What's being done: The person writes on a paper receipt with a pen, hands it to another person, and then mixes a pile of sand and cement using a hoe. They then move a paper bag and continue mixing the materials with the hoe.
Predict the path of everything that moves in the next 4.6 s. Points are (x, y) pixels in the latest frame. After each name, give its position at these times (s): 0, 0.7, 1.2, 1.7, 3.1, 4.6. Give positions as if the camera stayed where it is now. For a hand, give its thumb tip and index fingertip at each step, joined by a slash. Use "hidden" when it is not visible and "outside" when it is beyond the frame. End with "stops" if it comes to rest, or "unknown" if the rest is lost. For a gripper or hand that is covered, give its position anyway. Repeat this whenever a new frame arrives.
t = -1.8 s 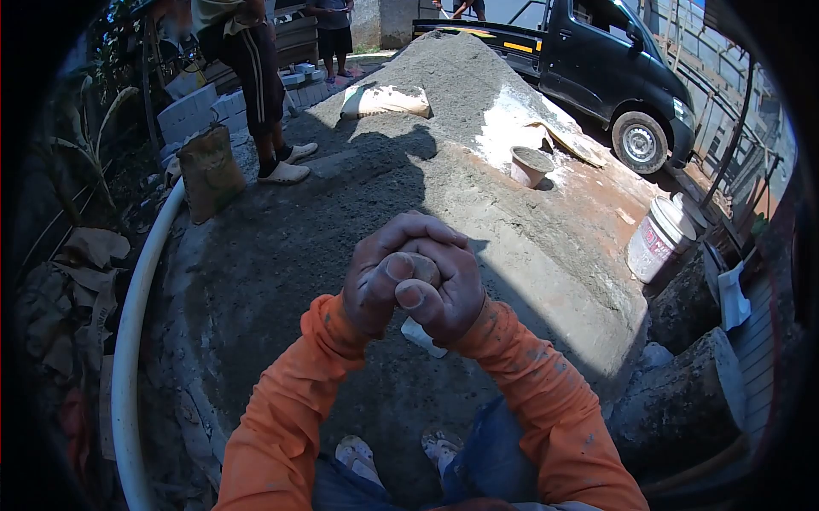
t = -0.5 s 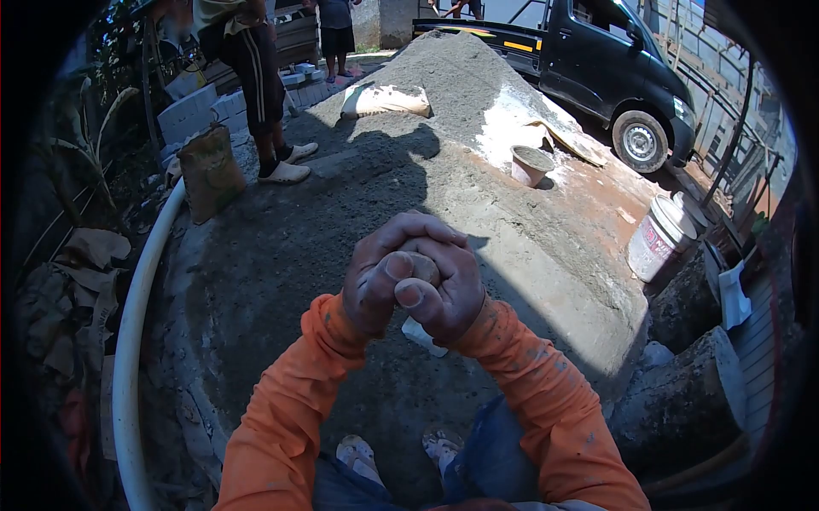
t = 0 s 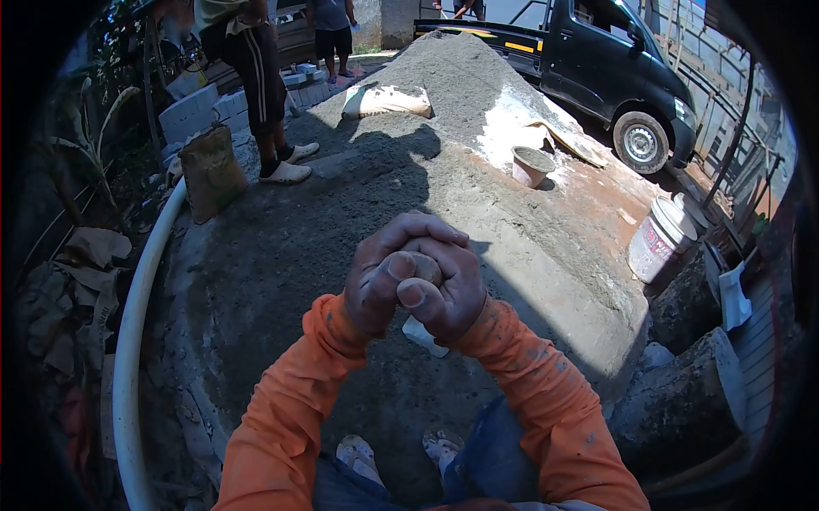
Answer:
hoe with wooden handle: (420, 319) (427, 301) (500, 267) (494, 279) (523, 264) (516, 272)
left hand: (403, 259)/(451, 233) (394, 233)/(455, 220) (336, 191)/(328, 181) (310, 193)/(303, 182) (312, 189)/(311, 178) (313, 192)/(311, 182)
right hand: (398, 287)/(399, 274) (391, 288)/(413, 232) (519, 212)/(526, 217) (518, 228)/(521, 235) stops

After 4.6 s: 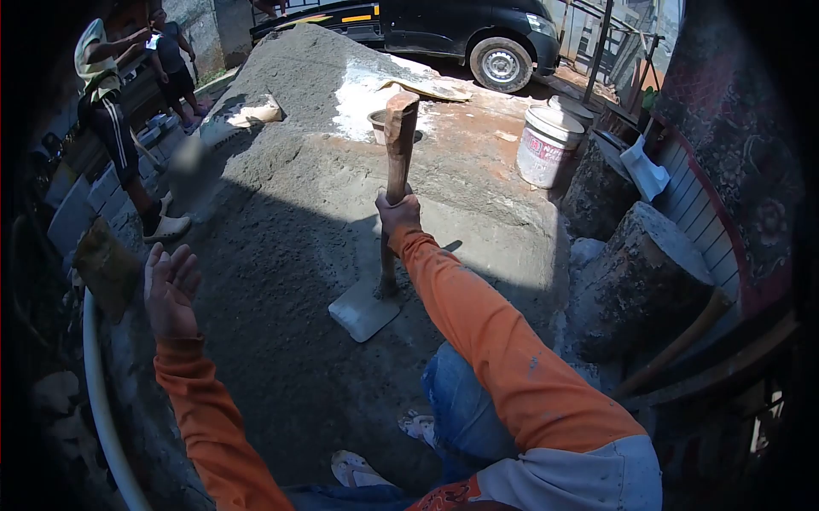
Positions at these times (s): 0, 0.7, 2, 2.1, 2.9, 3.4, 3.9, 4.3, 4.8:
hoe with wooden handle: (390, 236) (359, 253) (380, 261) stops
paper receipt: hidden hidden hidden hidden (200, 244) (375, 307) (388, 325) (403, 342) (395, 334)
red and white pen: hidden hidden hidden hidden (214, 253) (440, 303) (483, 295) (452, 347) (463, 333)
left hand: (162, 255)/(163, 245) (156, 261)/(155, 251) (133, 286)/(137, 279) (132, 288)/(136, 281) (160, 265)/(200, 260) (341, 321)/(346, 324) (380, 359)/(383, 358) (408, 380)/(409, 387) (399, 363)/(401, 368)
right hand: (381, 194)/(390, 193) (379, 193)/(387, 196) (97, 113)/(109, 87) (90, 124)/(96, 111) (233, 234)/(229, 234) (461, 280)/(449, 272) (505, 281)/(486, 280) (455, 341)/(442, 333) (453, 336)/(438, 329)

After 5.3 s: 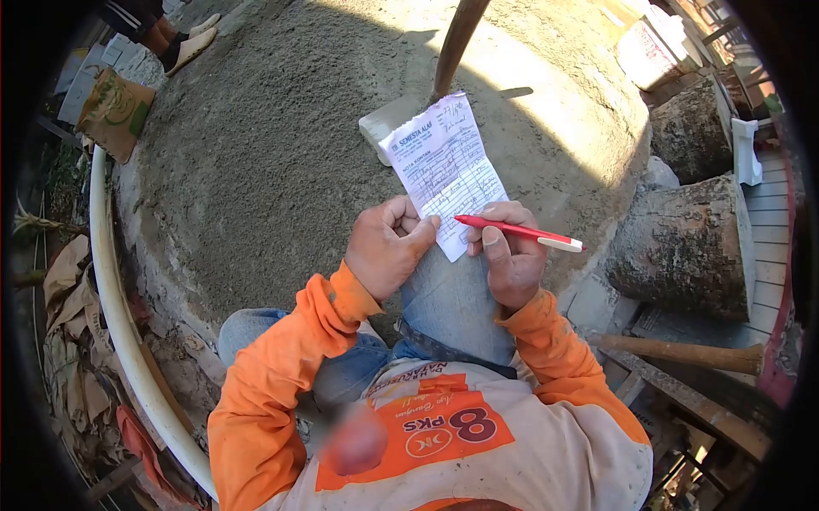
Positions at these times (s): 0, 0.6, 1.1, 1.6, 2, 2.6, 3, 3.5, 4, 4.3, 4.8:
red and white pen: (518, 233) (519, 249) (519, 254) (518, 254) (513, 247) (521, 246) (524, 242) (535, 239) (527, 252) stops
right hand: (490, 231)/(488, 215) (479, 247)/(486, 238) (477, 248)/(486, 239) (477, 248)/(485, 239) (476, 240)/(483, 232) (479, 240)/(487, 234) (483, 238)/(489, 232) (500, 228)/(505, 226) (489, 246)/(495, 241) stops

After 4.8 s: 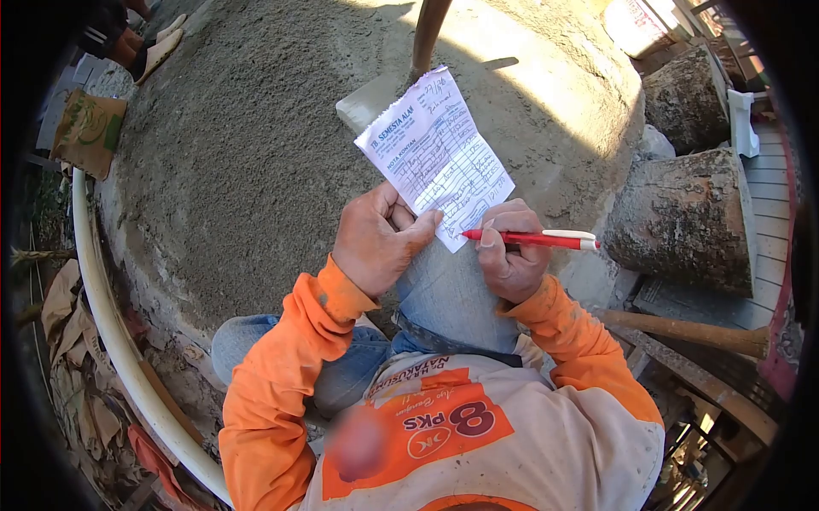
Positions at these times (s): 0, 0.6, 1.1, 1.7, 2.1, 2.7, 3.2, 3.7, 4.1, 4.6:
paper receipt: (436, 157) (438, 157) (297, 93) (126, 144) (104, 56) hidden hidden hidden hidden hidden
red and white pen: (530, 239) (530, 233) (568, 123) (220, 27) outside hidden hidden hidden hidden hidden
left hand: (435, 219)/(427, 206) (435, 218)/(426, 206) (324, 151)/(326, 146) (155, 154)/(165, 151) (165, 154)/(178, 158) (289, 226)/(276, 196) (296, 248)/(281, 213) (310, 240)/(300, 202) (320, 224)/(312, 189) (318, 217)/(308, 186)
right hand: (486, 234)/(493, 229) (490, 228)/(497, 222) (549, 101)/(531, 86) (169, 53)/(194, 46) (137, 19)/(138, 17) unknown

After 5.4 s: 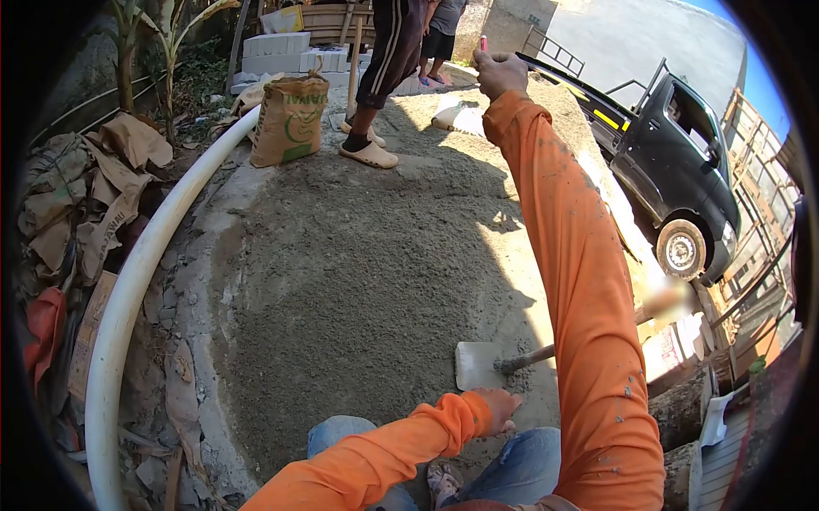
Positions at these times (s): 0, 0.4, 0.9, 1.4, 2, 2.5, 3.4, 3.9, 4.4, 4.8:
hoe with wooden handle: (540, 355) (540, 355) (540, 355) (540, 355) (540, 355) (540, 355) (573, 275) (587, 252) (583, 321) (589, 314)
red and white pen: (484, 47) (481, 51) (493, 54) (510, 49) (483, 36) hidden hidden hidden hidden hidden
left hand: (510, 426)/(507, 407) (510, 427)/(509, 408) (509, 428)/(506, 409) (510, 428)/(506, 409) (510, 427)/(509, 408) (509, 429)/(508, 408) (491, 385)/(487, 374) (550, 336)/(558, 370) (614, 313)/(618, 340) (632, 286)/(626, 301)
right hand: (473, 50)/(484, 62) (494, 57)/(495, 60) (507, 59)/(508, 63) (526, 54)/(527, 57) (486, 39)/(493, 40) (519, 263)/(528, 242) (644, 183)/(633, 186) (637, 202)/(625, 220) (654, 305)/(640, 309) (709, 485)/(703, 496)

